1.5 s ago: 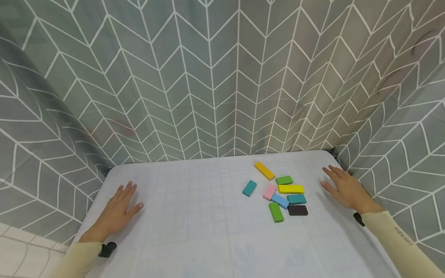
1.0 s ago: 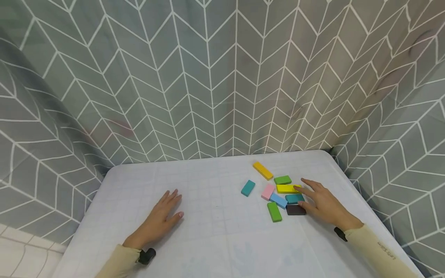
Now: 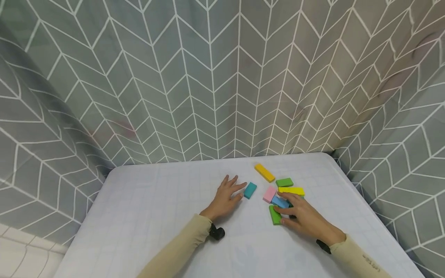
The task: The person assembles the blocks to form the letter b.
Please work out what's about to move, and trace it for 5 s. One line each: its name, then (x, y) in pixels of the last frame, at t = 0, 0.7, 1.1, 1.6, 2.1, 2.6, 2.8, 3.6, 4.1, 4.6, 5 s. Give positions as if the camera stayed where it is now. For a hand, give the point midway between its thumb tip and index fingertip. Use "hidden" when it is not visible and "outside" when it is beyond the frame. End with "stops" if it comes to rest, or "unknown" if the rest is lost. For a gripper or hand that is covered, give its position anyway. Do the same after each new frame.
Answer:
teal block: (250, 190) (247, 195) (239, 202) (225, 209) stops
green block: (275, 215) (270, 219) (257, 224) (235, 228) (227, 231) stops
long orange-yellow block: (264, 172) (264, 172) (264, 172) (264, 172) (264, 172) (264, 172) (264, 172) (264, 172) (262, 172) (247, 177) (239, 178)
left hand: (243, 190) (247, 200) (240, 206) (225, 214) (222, 214) (222, 215) (223, 216) (224, 220) (225, 226) stops
right hand: (277, 217) (270, 222) (256, 227) (234, 232) (226, 235) (224, 232) (225, 233) (271, 182) (267, 179) (247, 183) (238, 180)

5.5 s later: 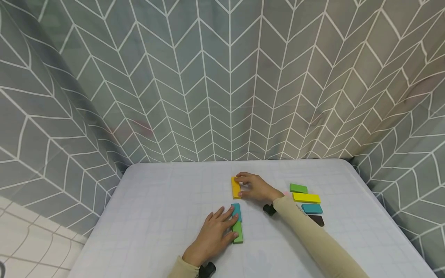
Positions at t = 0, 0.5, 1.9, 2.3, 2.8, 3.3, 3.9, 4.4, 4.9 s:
long yellow block: (307, 198) (307, 198) (307, 198) (305, 200) (293, 195) (277, 185) (262, 185) (251, 177) (243, 172)
right hand: (236, 189) (231, 195) (294, 192) (300, 198) (288, 190) (273, 180) (259, 182) (251, 173) (243, 169)

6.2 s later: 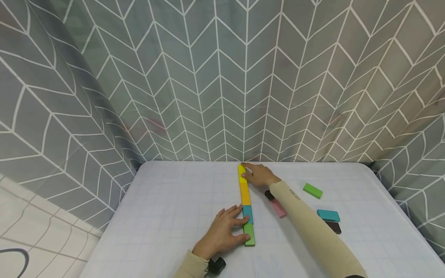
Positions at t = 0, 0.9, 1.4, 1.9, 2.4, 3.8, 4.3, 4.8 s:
pink block: (278, 208) (278, 208) (278, 208) (278, 208) (269, 199) (258, 192) stops
right hand: (241, 170) (244, 168) (267, 196) (273, 208) (269, 197) (261, 191) (271, 185) (314, 189)

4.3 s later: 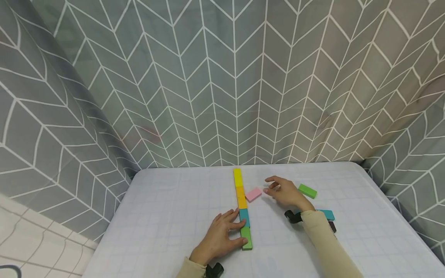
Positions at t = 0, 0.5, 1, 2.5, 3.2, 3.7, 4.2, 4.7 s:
green block: (307, 191) (306, 191) (297, 191) (271, 195) stops
light blue block: (304, 215) (304, 215) (304, 215) (304, 215) (304, 215) (304, 215) (300, 214) (293, 211)
right hand: (265, 187) (307, 189) (298, 194) (271, 199) (283, 197) (297, 209) (293, 214) (293, 212)

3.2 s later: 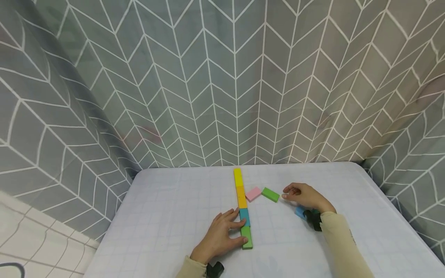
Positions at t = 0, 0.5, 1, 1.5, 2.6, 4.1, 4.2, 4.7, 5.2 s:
light blue block: (300, 212) (300, 212) (300, 213) (293, 210) (283, 209) stops
teal block: (325, 215) (325, 215) (325, 215) (325, 215) (325, 215) (327, 226) (326, 226) (310, 228) (295, 239)
right hand: (283, 197) (297, 209) (293, 214) (292, 211) (282, 212) (332, 225) (329, 225) (317, 227) (299, 232)

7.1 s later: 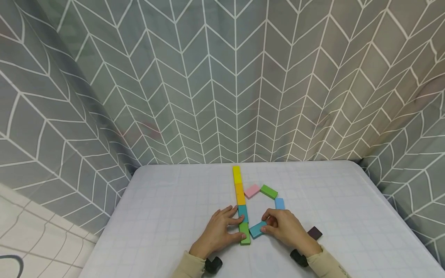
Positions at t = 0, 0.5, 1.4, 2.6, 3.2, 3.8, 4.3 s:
dark brown block: (314, 234) (314, 234) (314, 234) (300, 231) (284, 226) (280, 222) (280, 220)
right hand: (261, 229) (261, 228) (263, 225) (299, 231) (283, 229) (279, 226) (279, 225)

